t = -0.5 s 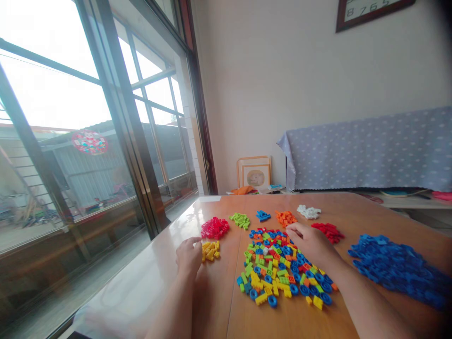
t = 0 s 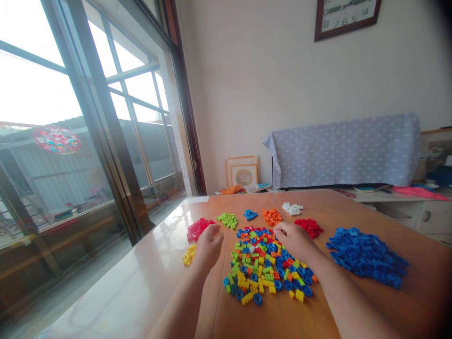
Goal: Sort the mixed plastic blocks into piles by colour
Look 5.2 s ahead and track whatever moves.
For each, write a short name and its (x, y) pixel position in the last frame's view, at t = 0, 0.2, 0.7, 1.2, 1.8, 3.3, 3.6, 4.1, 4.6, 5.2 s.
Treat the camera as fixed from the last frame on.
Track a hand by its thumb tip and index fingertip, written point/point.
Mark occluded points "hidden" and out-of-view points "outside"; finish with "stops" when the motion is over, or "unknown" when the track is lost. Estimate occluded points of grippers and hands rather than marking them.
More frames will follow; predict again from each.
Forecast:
left hand: (223, 234)/(223, 229) (241, 239)/(242, 235) (246, 254)/(253, 252) (235, 247)/(241, 241) (234, 248)/(240, 244) (233, 232)/(228, 232) (232, 227)/(228, 225) (225, 222)/(223, 220) (227, 228)/(224, 224) (236, 236)/(237, 233)
right hand: (278, 232)/(279, 239) (278, 237)/(277, 241) (279, 261)/(274, 259) (283, 258)/(277, 256) (278, 252)/(277, 253) (275, 248)/(274, 247) (275, 247)/(273, 245) (276, 246)/(275, 245) (275, 247)/(273, 245) (287, 244)/(285, 248)

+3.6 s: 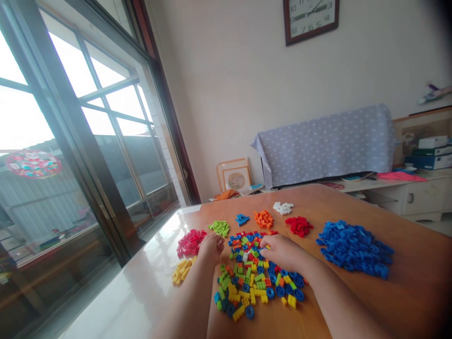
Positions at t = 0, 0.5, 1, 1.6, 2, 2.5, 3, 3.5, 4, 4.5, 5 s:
small red block: hidden hidden hidden hidden hidden hidden hidden (246, 247) (268, 233) (286, 222) (295, 223)
left hand: (222, 236)/(218, 234) (216, 231)/(214, 229) (218, 238)/(215, 234) (225, 246)/(226, 242) (237, 262)/(242, 258) (232, 256)/(236, 252) (234, 260)/(236, 259) (250, 251)/(247, 249) (246, 245)/(242, 245) stops
right hand: (264, 253)/(263, 250) (265, 251)/(265, 251) (265, 253)/(263, 251) (277, 247)/(275, 252) (266, 257)/(259, 252) (273, 252)/(267, 252) (268, 253)/(264, 252) (251, 256)/(245, 249) (286, 249)/(287, 250) (290, 224)/(287, 220) (298, 222)/(297, 222)

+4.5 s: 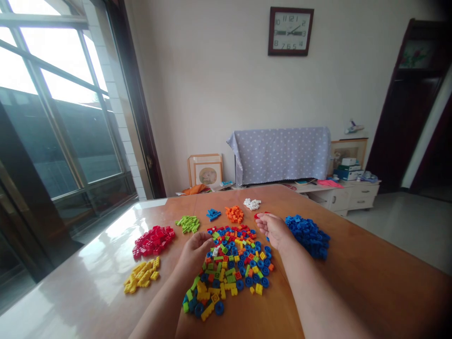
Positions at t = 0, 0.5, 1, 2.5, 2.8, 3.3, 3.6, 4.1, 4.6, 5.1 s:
small red block: (257, 218) (264, 218) (272, 220) hidden hidden hidden hidden hidden hidden hidden
small orange block: hidden hidden hidden hidden (237, 243) (236, 227) (239, 217) (237, 216) hidden hidden
left hand: (218, 240)/(213, 240) (219, 240)/(214, 244) (217, 240)/(213, 243) (213, 251)/(211, 255) (213, 252)/(212, 256) (214, 253)/(212, 256) (212, 252)/(211, 255) (210, 253)/(209, 255) (210, 253)/(209, 255) (206, 252)/(207, 254)
right hand: (261, 219)/(258, 216) (267, 218)/(266, 217) (275, 215)/(275, 216) (247, 254)/(242, 253) (242, 255)/(239, 253) (237, 229)/(240, 227) (238, 215)/(242, 214) (237, 207)/(239, 208) (245, 211)/(247, 211) (252, 238)/(253, 244)

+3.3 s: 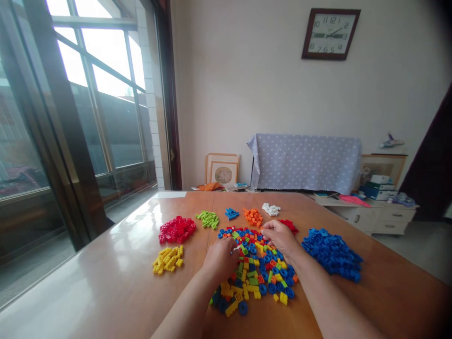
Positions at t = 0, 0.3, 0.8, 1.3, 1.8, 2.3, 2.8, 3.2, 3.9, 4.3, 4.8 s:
small orange block: (261, 229) (262, 220) (257, 218) hidden hidden hidden hidden hidden hidden hidden hidden
left hand: (238, 251)/(235, 253) (236, 249)/(234, 252) (234, 250)/(233, 252) (233, 249)/(232, 252) (230, 249)/(230, 251) (232, 250)/(232, 251) (230, 247)/(232, 249) (220, 241)/(224, 240) (229, 251)/(234, 254) (218, 247)/(221, 248) (215, 249)/(218, 248)
right hand: (262, 232)/(264, 230) (262, 217)/(265, 217) (258, 209)/(259, 211) (268, 215)/(269, 215) (274, 243)/(275, 249) (266, 249)/(265, 249) (269, 254)/(264, 252) (258, 253)/(249, 248) (261, 260)/(256, 260) (264, 255)/(258, 254) (250, 288)/(240, 268)

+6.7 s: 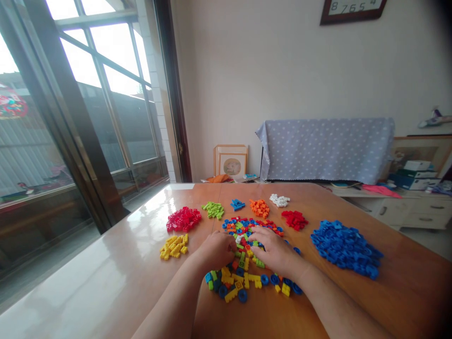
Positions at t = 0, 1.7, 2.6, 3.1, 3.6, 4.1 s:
right hand: (255, 248)/(248, 242) (268, 231)/(261, 227) (274, 245)/(266, 244) (273, 249)/(266, 252) (285, 237)/(278, 236) (280, 241)/(273, 241)

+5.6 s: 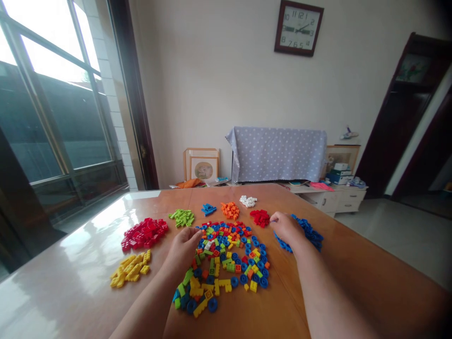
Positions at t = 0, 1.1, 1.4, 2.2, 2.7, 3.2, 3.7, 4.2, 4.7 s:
long yellow block: hidden hidden hidden (232, 245) (232, 248) (226, 251) (219, 255) (168, 268) (109, 284)
left hand: (209, 231)/(203, 237) (205, 230)/(201, 235) (206, 231)/(202, 235) (212, 236)/(207, 243) (210, 247)/(209, 250) (205, 259)/(212, 258) (213, 256)/(215, 258) (194, 248)/(195, 247) (145, 248)/(148, 247)
right hand: (274, 225)/(272, 225) (261, 234)/(261, 238) (256, 241)/(254, 242) (242, 245)/(238, 244) (240, 247)/(237, 246) (228, 286)/(226, 281) (226, 262)/(225, 263) (221, 250)/(219, 246) (225, 246)/(223, 248)

